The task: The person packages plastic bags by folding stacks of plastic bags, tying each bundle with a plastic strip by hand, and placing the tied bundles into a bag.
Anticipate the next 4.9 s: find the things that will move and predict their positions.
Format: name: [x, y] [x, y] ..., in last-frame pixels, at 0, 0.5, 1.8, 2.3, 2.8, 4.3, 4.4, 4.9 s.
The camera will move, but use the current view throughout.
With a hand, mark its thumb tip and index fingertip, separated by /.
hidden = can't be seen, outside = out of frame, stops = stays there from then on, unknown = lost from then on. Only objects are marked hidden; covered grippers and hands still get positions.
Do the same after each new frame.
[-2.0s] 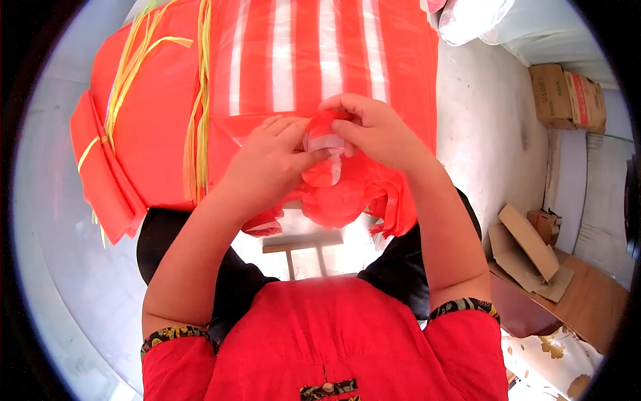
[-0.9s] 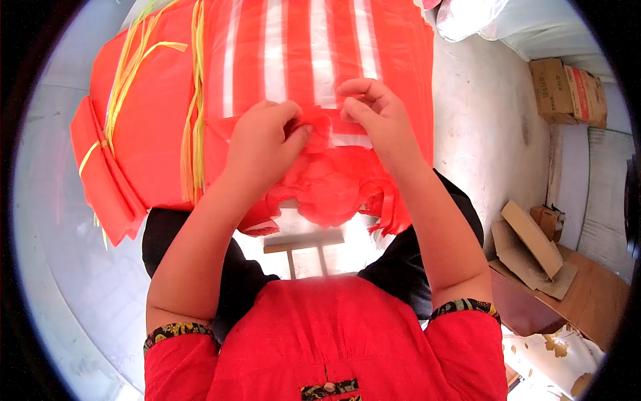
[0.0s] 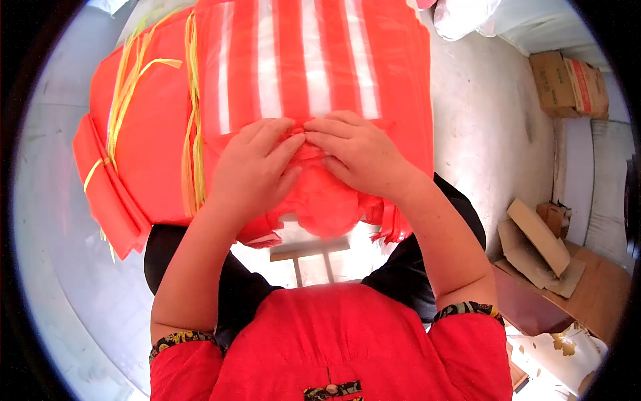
stack of red and white striped plastic bags: [293, 72] [291, 70] [306, 104] [307, 104] [310, 102] [322, 112] [321, 111] [324, 132]
left hand: [289, 159]/[301, 128] [272, 150]/[286, 122] [239, 160]/[235, 151] [227, 185]/[238, 148] [225, 174]/[240, 148] [257, 166]/[275, 119] [249, 164]/[267, 117] [229, 130]/[228, 103]
right hand: [329, 154]/[309, 135] [333, 138]/[311, 123] [388, 140]/[382, 140] [401, 158]/[379, 131] [410, 147]/[393, 130] [381, 159]/[363, 119] [387, 155]/[364, 118] [417, 120]/[406, 101]

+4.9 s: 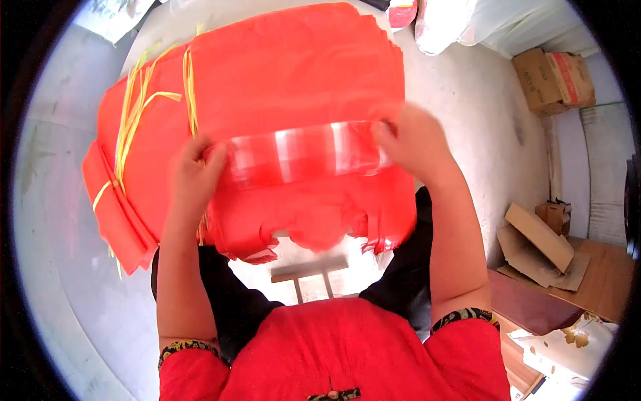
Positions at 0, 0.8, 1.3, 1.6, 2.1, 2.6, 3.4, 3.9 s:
stack of red and white striped plastic bags: [306, 153] [310, 140] [304, 132] [302, 131] [296, 128] [293, 127] [305, 146] [316, 138]
left hand: [225, 156]/[223, 132] [235, 167]/[239, 139] [233, 162]/[246, 129] [262, 177]/[274, 125] [259, 159]/[267, 122] [258, 150]/[268, 116] [263, 168]/[283, 132] [267, 170]/[290, 144]
right hand: [387, 135]/[378, 119] [385, 139]/[371, 115] [366, 125]/[360, 101] [343, 142]/[332, 111] [334, 132]/[321, 116] [321, 146]/[307, 130] [301, 196]/[297, 167] [329, 165]/[337, 148]

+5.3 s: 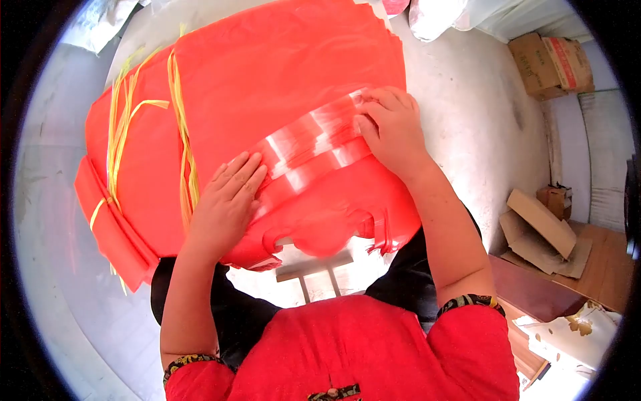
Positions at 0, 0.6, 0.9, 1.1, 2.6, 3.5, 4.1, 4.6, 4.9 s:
stack of red and white striped plastic bags: [309, 149] [308, 150] [311, 147] [313, 146] [280, 137] [301, 158] [302, 159] [304, 158] [309, 156]
yellow plastic strip: hidden hidden hidden hidden hidden [267, 150] [256, 144] [342, 138] [324, 147]
left hand: [251, 199]/[262, 167] [285, 217]/[286, 198] [303, 196]/[308, 184] [310, 196]/[320, 176] [228, 190]/[227, 183] [301, 173]/[309, 167] [295, 166]/[292, 139] [295, 168]/[289, 148] [302, 172]/[287, 151]
right hand: [358, 121]/[357, 108] [343, 119]/[327, 108] [303, 163]/[288, 141] [305, 159]/[289, 123] [281, 148]/[294, 87] [298, 155]/[310, 115] [335, 166]/[334, 132] [374, 109]/[368, 128] [322, 132]/[301, 126]

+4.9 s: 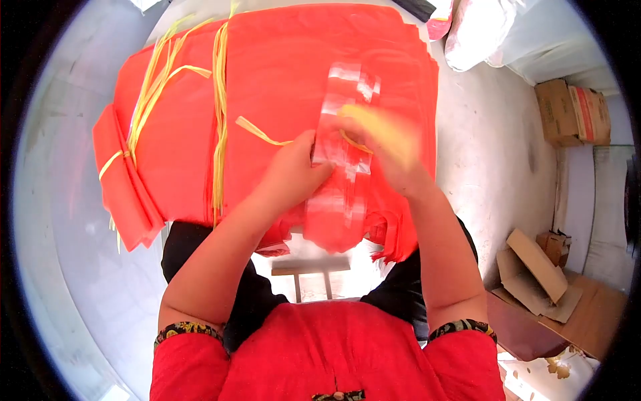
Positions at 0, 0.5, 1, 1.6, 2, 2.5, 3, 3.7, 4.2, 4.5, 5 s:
stack of red and white striped plastic bags: [342, 152] [340, 155] [340, 155] [337, 157] [331, 159] [330, 164] [328, 166] [327, 166] stops
yellow plastic strip: [359, 145] [328, 126] [324, 137] [329, 146] [330, 148] [326, 148] [332, 157] [315, 154] [316, 153] [315, 155] [320, 153]
left hand: [331, 166]/[320, 144] [282, 142]/[285, 132] [318, 144]/[321, 121] [317, 145]/[311, 146] [318, 152]/[314, 152] [315, 144]/[312, 149] [315, 152]/[277, 151] [307, 149]/[276, 151] [308, 140]/[298, 154] [311, 138]/[315, 132] [319, 145]/[316, 151]
right hand: [361, 131]/[340, 123] [333, 146]/[321, 129] [319, 147]/[314, 135] [332, 146]/[328, 133] [343, 147]/[335, 134] [340, 150]/[340, 143] [354, 163]/[360, 169] [330, 150]/[334, 168] [318, 154]/[318, 152] [321, 149]/[317, 143] [325, 160]/[325, 149]

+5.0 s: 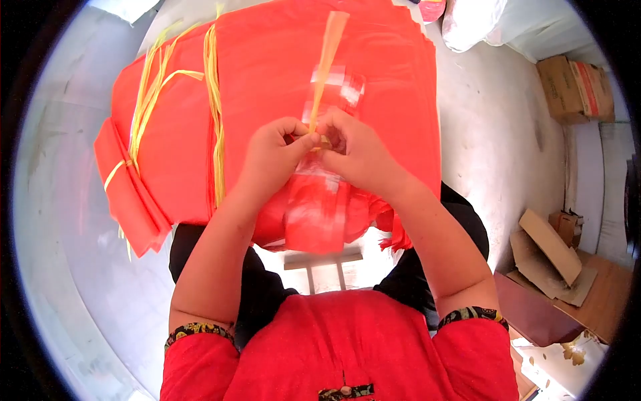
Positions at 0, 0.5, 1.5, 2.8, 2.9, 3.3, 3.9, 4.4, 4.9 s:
stack of red and white striped plastic bags: [324, 160] [324, 159] [328, 156] [339, 172] [337, 175] [341, 177] [340, 140] stops
yellow plastic strip: [317, 143] [322, 143] [323, 148] [347, 168] [344, 171] [347, 174] [340, 140] stops
left hand: [316, 135]/[313, 142] [314, 144]/[312, 147] [299, 142]/[294, 137] [305, 180]/[319, 158] [301, 174]/[312, 159] [321, 164]/[301, 165] [329, 153]/[330, 123] [313, 174]/[314, 123] [306, 177]/[298, 127]
right hand: [322, 150]/[322, 139] [328, 141]/[320, 132] [352, 162]/[353, 123] [340, 141]/[347, 133] [337, 149]/[351, 142] [333, 144]/[350, 144] [338, 121]/[349, 99] [356, 157]/[357, 111] [374, 122]/[389, 89]

